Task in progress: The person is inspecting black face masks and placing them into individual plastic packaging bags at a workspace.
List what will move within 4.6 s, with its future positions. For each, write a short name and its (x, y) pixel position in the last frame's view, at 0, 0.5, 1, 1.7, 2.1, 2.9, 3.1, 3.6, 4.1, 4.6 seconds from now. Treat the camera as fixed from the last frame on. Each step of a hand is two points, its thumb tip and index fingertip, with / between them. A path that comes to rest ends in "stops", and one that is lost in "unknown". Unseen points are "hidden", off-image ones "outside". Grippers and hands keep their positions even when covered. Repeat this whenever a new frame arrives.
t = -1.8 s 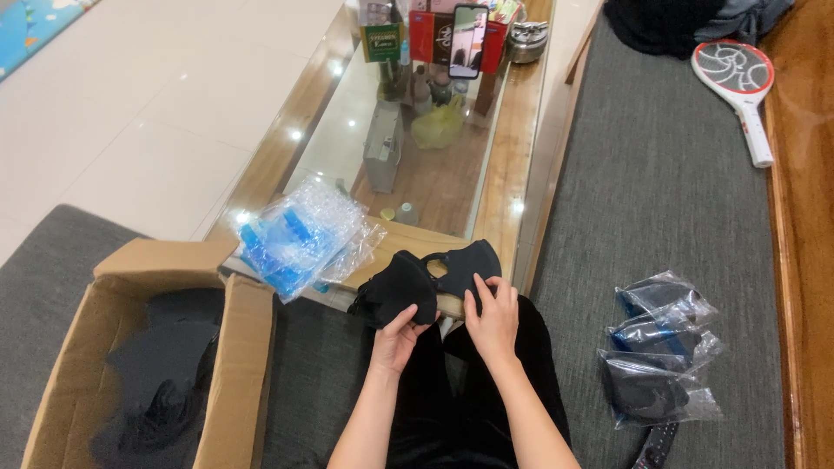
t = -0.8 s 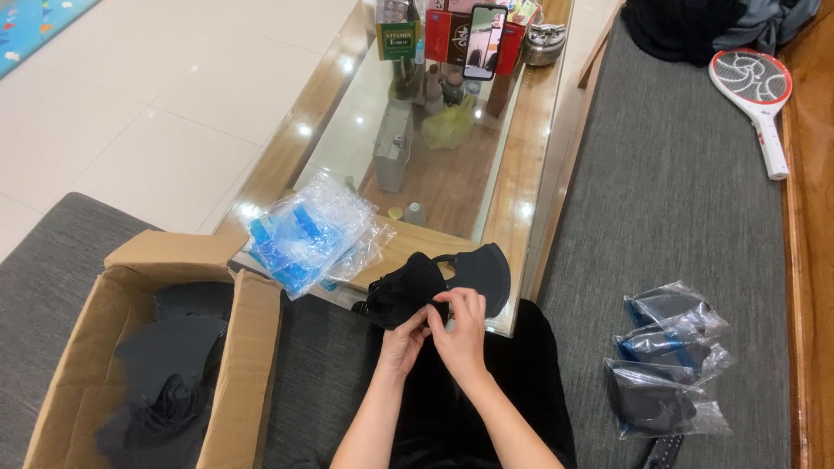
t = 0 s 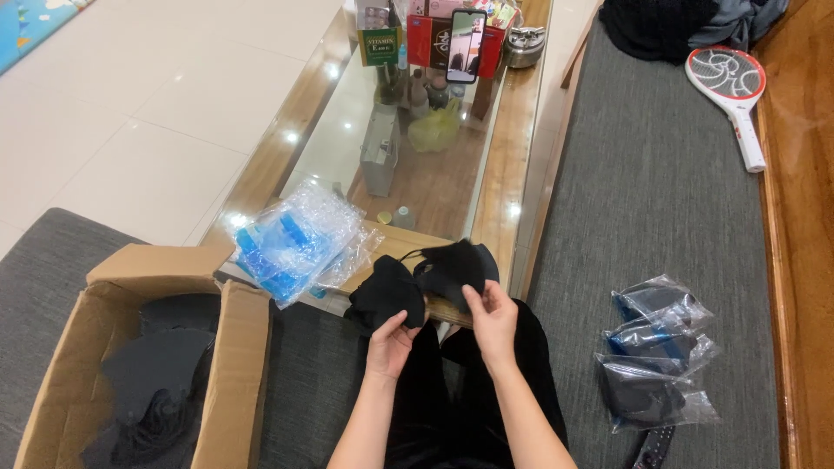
black face mask 2: hidden hidden hidden hidden hidden (401, 291) (454, 270) (464, 275) stops
right hand: (466, 290)/(467, 286) (470, 293)/(484, 271) (463, 296)/(467, 280) (425, 308)/(428, 281) (424, 314)/(431, 284) (435, 306)/(434, 300) (470, 291)/(471, 289) (478, 293)/(494, 273) (462, 299)/(463, 280) (462, 299)/(464, 280)

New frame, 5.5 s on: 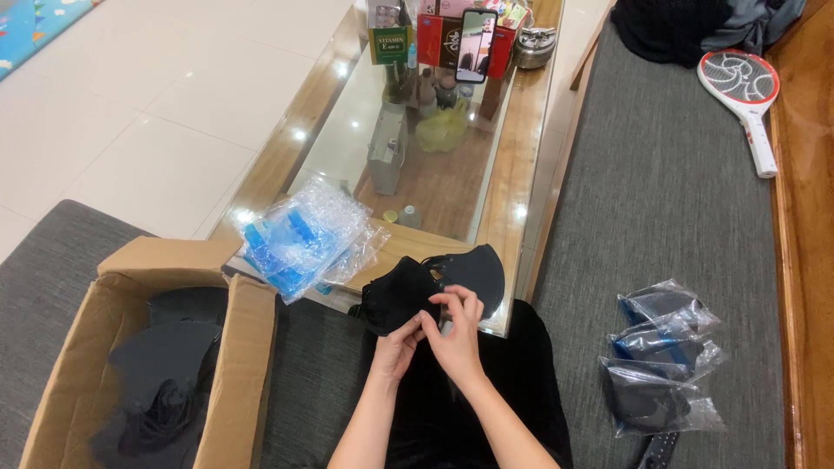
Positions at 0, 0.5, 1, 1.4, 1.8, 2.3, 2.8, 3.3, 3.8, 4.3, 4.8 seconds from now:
black face mask 3: hidden (403, 291) (468, 275) (474, 273) (474, 273) (474, 273) (474, 273) (474, 273) (474, 273) hidden hidden
black face mask 4: hidden hidden hidden hidden hidden hidden hidden (401, 291) (407, 291) (473, 271) (473, 271)
right hand: (420, 314)/(430, 302) (433, 312)/(431, 307) (482, 295)/(497, 286) (466, 301)/(470, 280) (467, 300)/(473, 279) (435, 305)/(437, 277) (422, 311)/(429, 305) (427, 313)/(427, 308) (427, 312)/(433, 306) (471, 299)/(478, 276) (456, 301)/(462, 278)

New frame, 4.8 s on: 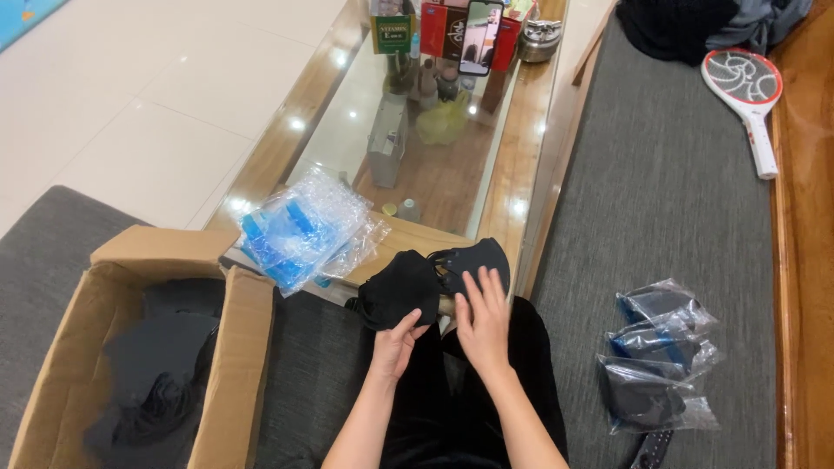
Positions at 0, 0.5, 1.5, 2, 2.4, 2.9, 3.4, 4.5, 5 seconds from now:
left hand: (420, 314)/(412, 295) (423, 314)/(412, 294) (410, 312)/(401, 297) (412, 310)/(405, 291) (413, 312)/(404, 292) (416, 315)/(405, 294) (419, 315)/(408, 295) (414, 316)/(416, 311) (423, 317)/(409, 294)
right hand: (459, 297)/(465, 274) (428, 307)/(436, 286) (478, 288)/(481, 279) (493, 289)/(507, 276) (485, 288)/(497, 268) (473, 291)/(478, 273) (473, 291)/(478, 274) (424, 320)/(430, 294) (430, 309)/(429, 305)

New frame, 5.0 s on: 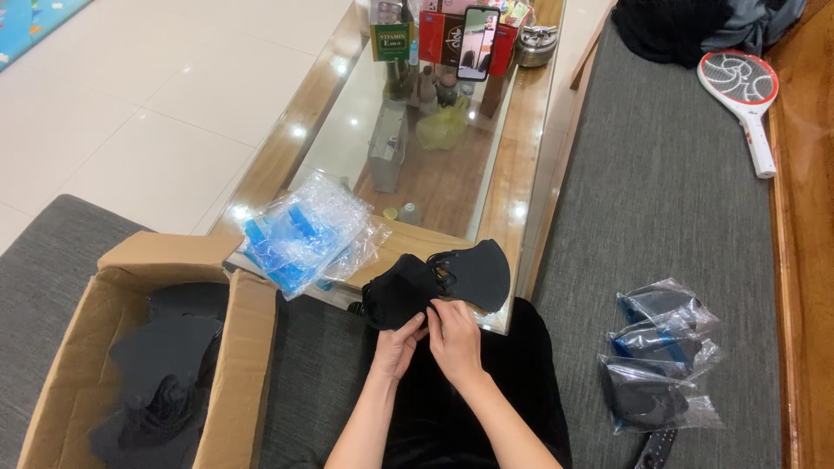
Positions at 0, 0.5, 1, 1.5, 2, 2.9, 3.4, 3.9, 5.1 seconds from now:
black face mask 6: (403, 290) (412, 288) (473, 271) (472, 271) (477, 272) (477, 272) (477, 272) (477, 272) hidden
black face mask 7: hidden hidden hidden hidden hidden hidden (404, 293) (406, 291) (475, 272)
right hand: (430, 311)/(429, 306) (450, 303)/(443, 299) (496, 291)/(505, 283) (482, 292)/(494, 267) (471, 298)/(475, 273) (437, 301)/(440, 273) (424, 313)/(431, 298) (436, 307)/(431, 301) (465, 297)/(474, 271)

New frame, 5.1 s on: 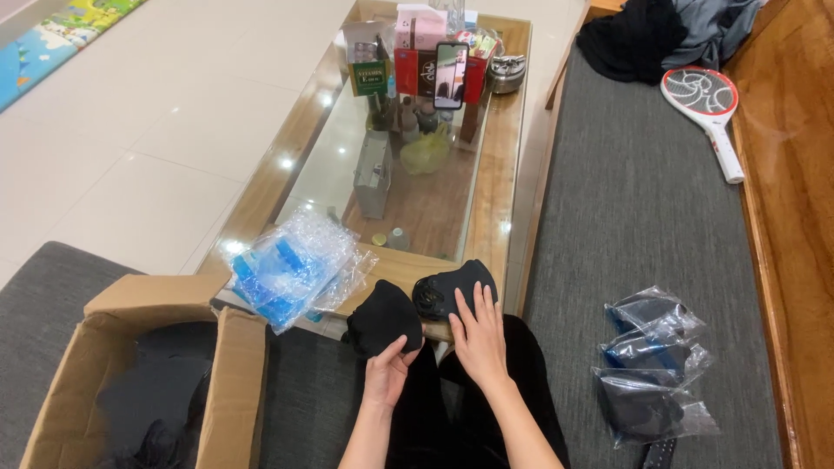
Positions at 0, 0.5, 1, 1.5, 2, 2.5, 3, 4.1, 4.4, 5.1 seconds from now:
black face mask 8: hidden hidden hidden hidden (391, 315) (389, 313) (436, 301) (455, 293) stops
right hand: (451, 317)/(458, 291) (450, 320)/(457, 295) (449, 315)/(452, 293) (423, 319)/(423, 297) (414, 333)/(420, 316) (416, 336)/(414, 326) (441, 321)/(439, 311) (456, 314)/(464, 287) (449, 319)/(453, 292) (449, 318)/(452, 292)

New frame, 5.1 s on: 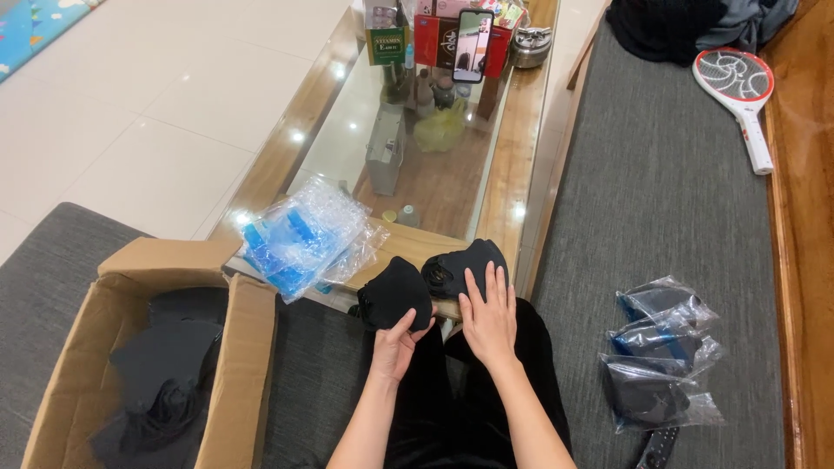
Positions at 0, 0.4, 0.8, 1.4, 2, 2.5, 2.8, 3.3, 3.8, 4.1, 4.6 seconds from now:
black face mask 9: hidden hidden (399, 291) (403, 291) (471, 271) stops
left hand: (415, 312)/(412, 296) (418, 314)/(413, 300) (411, 316)/(417, 313) (416, 317)/(417, 302) (408, 315)/(413, 299) (409, 316)/(414, 299) (412, 315)/(417, 297) (417, 316)/(421, 303) (417, 317)/(419, 302) (418, 318)/(418, 307) (418, 319)/(420, 310)
right hand: (463, 295)/(466, 270) (444, 299)/(444, 275) (418, 319)/(422, 294) (437, 308)/(434, 298) (492, 289)/(501, 279) (483, 290)/(502, 267) (459, 299)/(467, 273) (458, 299)/(467, 272) (444, 305)/(451, 278) (434, 311)/(434, 291) (424, 320)/(430, 307)

